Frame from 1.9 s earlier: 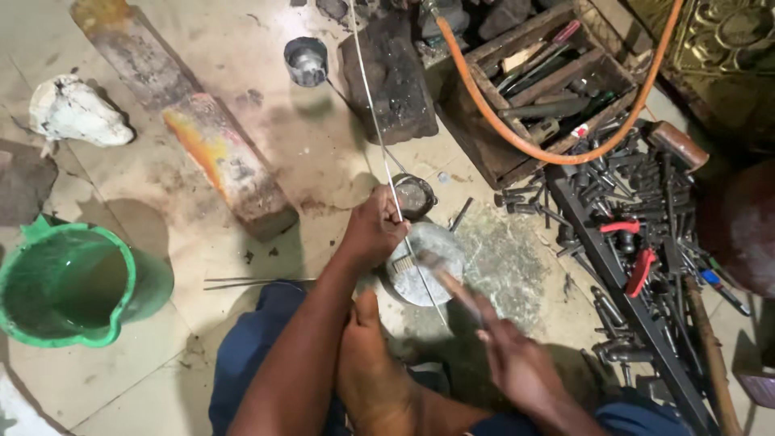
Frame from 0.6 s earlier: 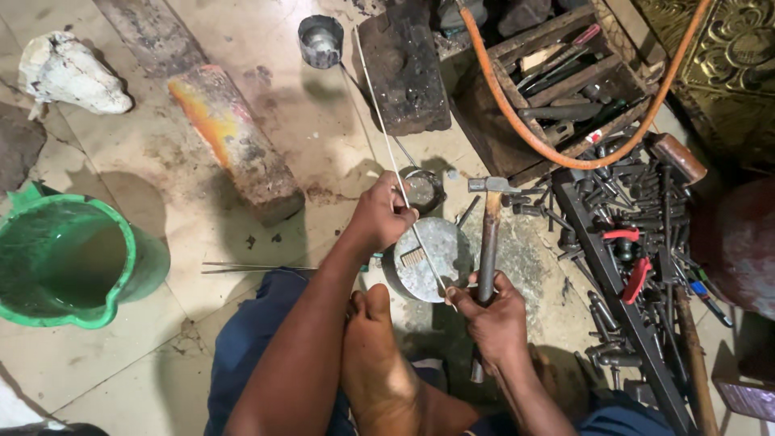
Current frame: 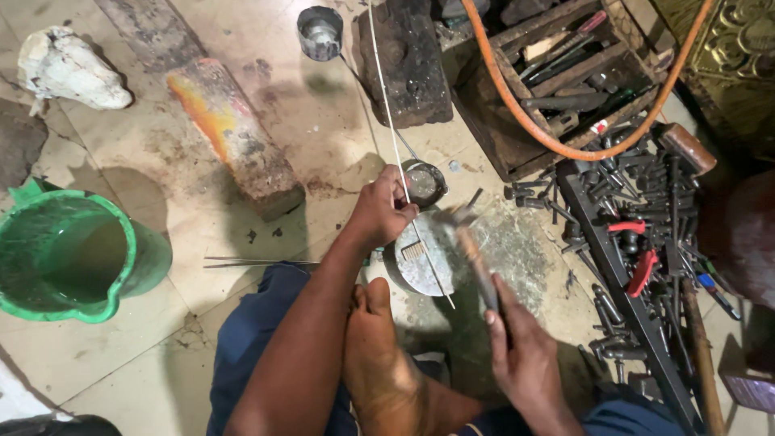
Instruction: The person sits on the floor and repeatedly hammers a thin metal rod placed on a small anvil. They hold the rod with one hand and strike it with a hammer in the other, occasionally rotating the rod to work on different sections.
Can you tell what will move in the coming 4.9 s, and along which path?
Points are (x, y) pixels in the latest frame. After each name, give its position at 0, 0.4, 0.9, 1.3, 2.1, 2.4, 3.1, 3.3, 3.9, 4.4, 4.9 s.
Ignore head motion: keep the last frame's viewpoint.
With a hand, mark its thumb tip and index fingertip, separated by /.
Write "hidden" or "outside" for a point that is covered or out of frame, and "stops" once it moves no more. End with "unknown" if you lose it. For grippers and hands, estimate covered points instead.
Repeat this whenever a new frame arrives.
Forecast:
thin metal rod: (395, 148) (395, 147) (398, 145) (398, 153) (393, 151) (397, 164) (395, 166) (397, 157) (393, 148) (391, 146) (388, 141)
hammer with wooden handle: (482, 274) (597, 324) (574, 301) (535, 275) (490, 256) (492, 237) (482, 237) (482, 266) (485, 281) (481, 296) (511, 283)
right hand: (483, 306)/(491, 269) (549, 330)/(556, 295) (564, 330)/(571, 305) (532, 328)/(535, 308) (471, 299)/(484, 290) (459, 285)/(475, 273) (467, 282)/(477, 266) (487, 298)/(494, 265) (502, 322)/(502, 288) (512, 334)/(519, 301) (509, 320)/(512, 293)

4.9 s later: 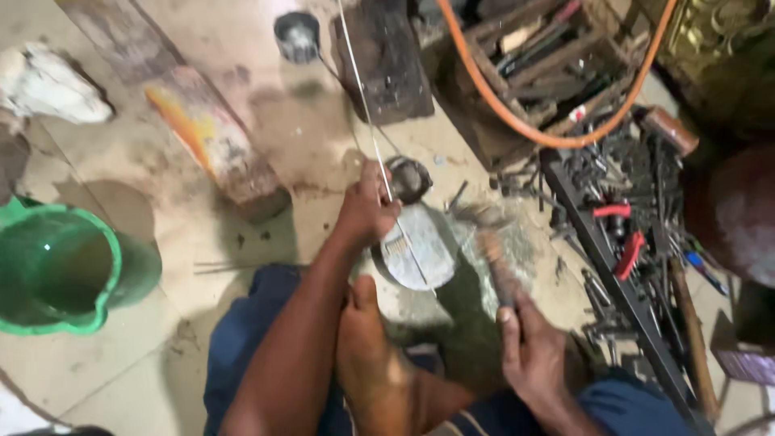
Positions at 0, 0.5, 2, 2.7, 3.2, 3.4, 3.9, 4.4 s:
hammer with wooden handle: (501, 274) (473, 233) (469, 233) (462, 234) (459, 269) (565, 294) (448, 283) (551, 290)
right hand: (501, 310)/(503, 284) (442, 287)/(462, 276) (447, 283)/(457, 268) (450, 282)/(459, 270) (480, 314)/(489, 276) (516, 316)/(521, 297) (475, 318)/(477, 285) (509, 318)/(512, 287)

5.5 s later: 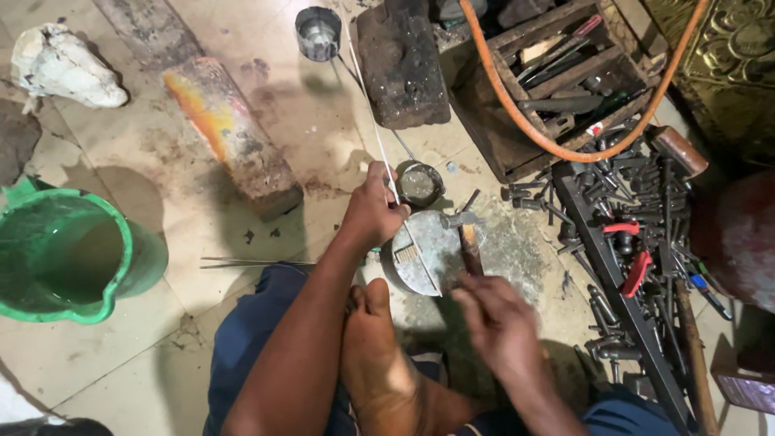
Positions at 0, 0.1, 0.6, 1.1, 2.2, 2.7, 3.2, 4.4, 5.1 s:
thin metal rod: (384, 157) (383, 156) (386, 153) (376, 147) (380, 143) (376, 133) (375, 143) (378, 138) (380, 134)
hammer with wooden handle: (473, 266) (475, 264) (475, 261) (474, 262) (577, 301) (453, 288) (528, 297) (473, 228) (472, 259)
left hand: (407, 208)/(392, 176) (405, 208)/(390, 176) (418, 219)/(401, 184) (411, 216)/(394, 188) (409, 214)/(390, 183) (405, 213)/(387, 180) (405, 213)/(387, 183) (410, 207)/(390, 176) (406, 204)/(391, 173)
right hand: (467, 292)/(470, 278) (450, 294)/(453, 280) (444, 275)/(444, 264) (441, 279)/(439, 263) (526, 329)/(543, 298) (480, 331)/(479, 290) (509, 332)/(516, 305) (442, 267)/(458, 251) (479, 292)/(486, 258)

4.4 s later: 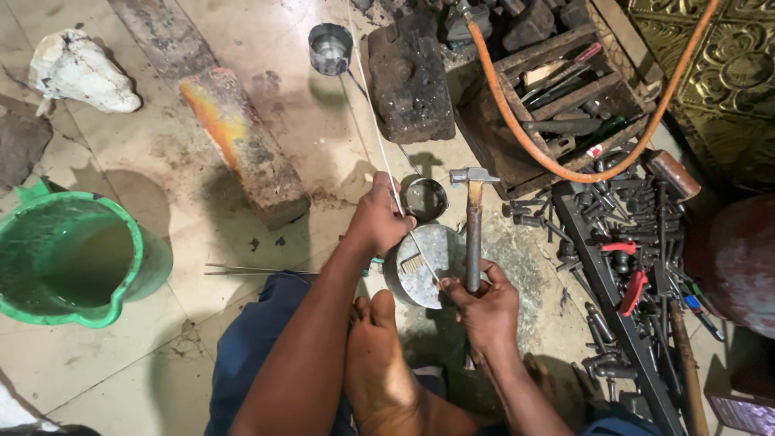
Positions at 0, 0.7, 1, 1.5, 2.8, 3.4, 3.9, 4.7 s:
hammer with wooden handle: (473, 242) (473, 273) (507, 280) (519, 309) (500, 310) (452, 247) (435, 251) (449, 240)
right hand: (442, 280)/(458, 264) (479, 306)/(487, 273) (517, 333)/(529, 299) (518, 341)/(529, 308) (493, 335)/(505, 297) (433, 298)/(447, 285) (429, 285)/(443, 268) (434, 286)/(444, 264)

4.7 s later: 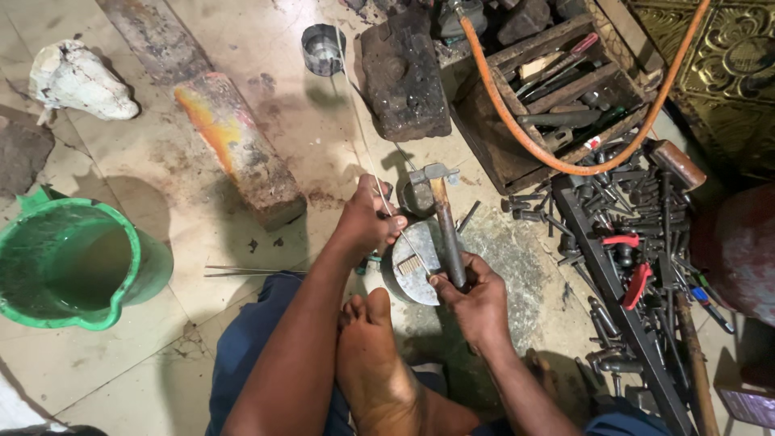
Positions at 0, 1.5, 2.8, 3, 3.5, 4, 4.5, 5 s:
thin metal rod: (367, 155) (371, 153) (368, 146) (368, 147) (363, 151) (357, 146) (362, 134) (359, 136)
hammer with wooden handle: (449, 237) (527, 299) (450, 247) (462, 237) (463, 236) (449, 239) (488, 280) (565, 318)
left hand: (402, 220)/(387, 193) (397, 215)/(380, 189) (402, 220)/(384, 193) (401, 215)/(386, 192) (397, 212)/(381, 191) (393, 215)/(377, 194) (395, 210)/(380, 185) (387, 210)/(373, 188)
right hand: (435, 283)/(445, 261) (524, 343)/(538, 314) (435, 296)/(449, 288) (434, 283)/(448, 274) (426, 277)/(445, 267) (444, 290)/(458, 270) (506, 332)/(514, 299) (542, 343)/(555, 311)

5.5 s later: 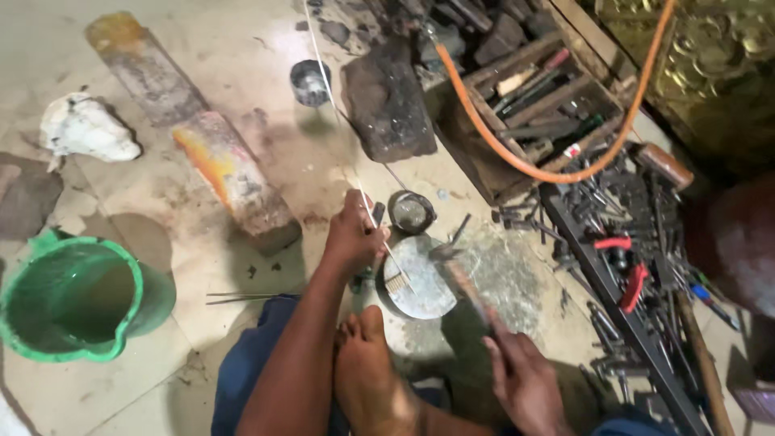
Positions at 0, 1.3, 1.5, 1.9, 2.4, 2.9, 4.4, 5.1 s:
thin metal rod: (350, 157) (348, 162) (347, 162) (355, 158) (355, 156) (349, 145) (347, 157) (331, 165)
hammer with wooden handle: (475, 300) (457, 242) (455, 241) (477, 279) (524, 318) (476, 297) (465, 263) (448, 246)
left hand: (384, 229)/(369, 208) (390, 223)/(373, 199) (387, 224)/(371, 200) (390, 222)/(375, 197) (386, 219)/(372, 194) (385, 216)/(371, 189) (381, 224)/(369, 198) (374, 220)/(356, 196)
right hand: (492, 354)/(493, 321) (425, 284)/(442, 263) (428, 288)/(443, 268) (483, 315)/(490, 280) (505, 360)/(499, 335) (498, 343)/(500, 311) (453, 313)/(473, 284) (424, 286)/(440, 260)

